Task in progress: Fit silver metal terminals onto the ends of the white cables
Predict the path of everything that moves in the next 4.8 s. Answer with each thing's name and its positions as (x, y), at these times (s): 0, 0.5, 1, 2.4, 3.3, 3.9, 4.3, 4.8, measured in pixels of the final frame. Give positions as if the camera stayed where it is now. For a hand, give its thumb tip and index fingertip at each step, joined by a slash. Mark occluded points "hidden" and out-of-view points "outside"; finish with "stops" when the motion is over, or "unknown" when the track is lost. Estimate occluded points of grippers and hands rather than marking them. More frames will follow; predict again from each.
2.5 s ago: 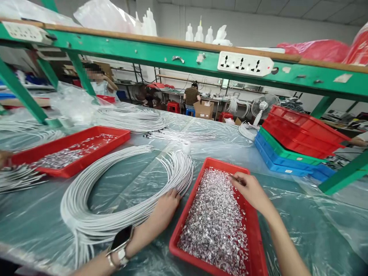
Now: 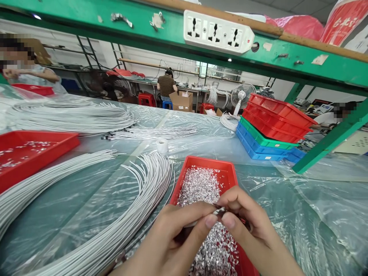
small dark thread snips: (231, 215) (234, 221) (253, 226) (244, 231) (239, 221) (257, 232) (253, 234) (254, 244)
white cable: (212, 215) (218, 220) (211, 228) (217, 248) (217, 240) (216, 216) stops
left hand: (215, 216)/(217, 223) (216, 221)/(218, 238) (215, 227)/(213, 237) (208, 243)/(218, 263) (210, 232)/(219, 248) (217, 216)/(216, 234) (213, 219)/(215, 230) (215, 215)/(217, 235)
right hand: (216, 214)/(217, 218) (221, 227)/(215, 220) (222, 226)/(222, 201) (220, 256)/(236, 250) (215, 242)/(229, 241) (220, 221)/(221, 215) (221, 219)/(219, 222) (224, 220)/(222, 226)

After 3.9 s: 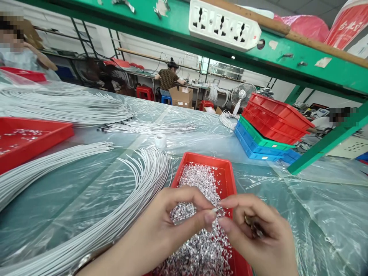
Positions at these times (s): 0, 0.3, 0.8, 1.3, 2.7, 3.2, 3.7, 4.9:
small dark thread snips: (254, 226) (251, 228) (251, 237) (255, 244) hidden (228, 171) (224, 175) (223, 191)
white cable: hidden hidden hidden hidden (160, 196) (160, 196) (160, 196) (203, 192)
right hand: (218, 216)/(220, 209) (219, 214)/(218, 217) (222, 215)/(221, 220) (225, 217)/(222, 224) unknown

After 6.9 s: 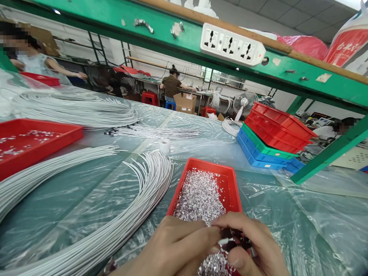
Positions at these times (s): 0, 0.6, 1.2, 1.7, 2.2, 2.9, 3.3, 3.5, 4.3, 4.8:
small dark thread snips: hidden (246, 223) (250, 226) (250, 226) (251, 227) (248, 219) (246, 215) (244, 213) (247, 218) (247, 217)
white cable: (222, 242) (221, 238) (221, 233) (220, 233) (222, 238) (214, 240) (221, 231) (218, 222) (210, 228) (216, 222)

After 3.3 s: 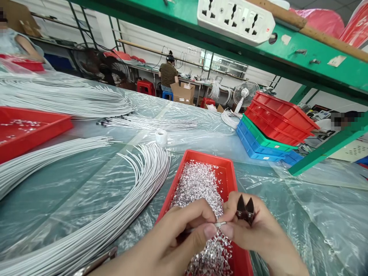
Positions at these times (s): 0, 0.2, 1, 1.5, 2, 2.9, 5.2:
white cable: (219, 225) (215, 216) (207, 222) (213, 216) (214, 215) (208, 215) hidden
left hand: (217, 223)/(211, 241) (216, 211)/(208, 234) (222, 221)/(204, 235) (211, 214)/(207, 237) (217, 209)/(208, 235) (212, 204)/(206, 240) outside/(79, 267)
right hand: (212, 239)/(221, 230) (212, 220)/(218, 219) (218, 219)/(219, 221) (217, 217)/(219, 220) (216, 218)/(218, 220) (221, 212)/(219, 216) unknown

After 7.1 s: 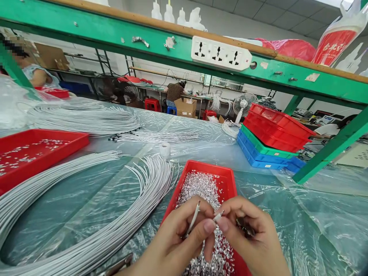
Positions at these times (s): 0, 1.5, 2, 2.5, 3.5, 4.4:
small dark thread snips: (246, 226) (222, 223) (219, 223) (245, 207) (245, 210) (252, 216)
pair of white cables: (204, 219) (198, 232) (197, 228) (195, 223) (203, 228) (201, 228)
left hand: (218, 215)/(213, 230) (211, 226)/(215, 240) unknown
right hand: (216, 219)/(217, 221) (222, 224)/(211, 211) (221, 224)/(208, 216) (222, 207)/(217, 201) (218, 229)/(223, 229) (216, 227)/(218, 228)

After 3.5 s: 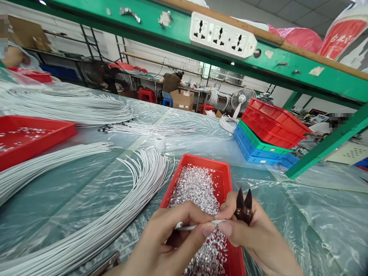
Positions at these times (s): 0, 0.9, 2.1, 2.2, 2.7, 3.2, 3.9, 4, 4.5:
small dark thread snips: (244, 207) (250, 213) (246, 211) (245, 211) (240, 199) (235, 182) (225, 207) (222, 206) (224, 214)
pair of white cables: (198, 225) (197, 225) (196, 218) (196, 218) (193, 216) (198, 211) (208, 219) (209, 220) (205, 232)
left hand: (213, 221)/(210, 239) (213, 217)/(206, 242) (211, 210)/(204, 239) (209, 208)/(206, 238) (209, 206)/(201, 246) (205, 201)/(197, 205) (211, 208)/(209, 245) (212, 209)/(211, 243) (221, 221)/(205, 236)
right hand: (215, 227)/(219, 226) (212, 224)/(214, 225) (209, 219)/(208, 220) (210, 218)/(210, 219) (210, 202)/(209, 204) (216, 184)/(222, 187) (221, 207)/(207, 208) (218, 207)/(203, 208) (220, 215)/(209, 220)

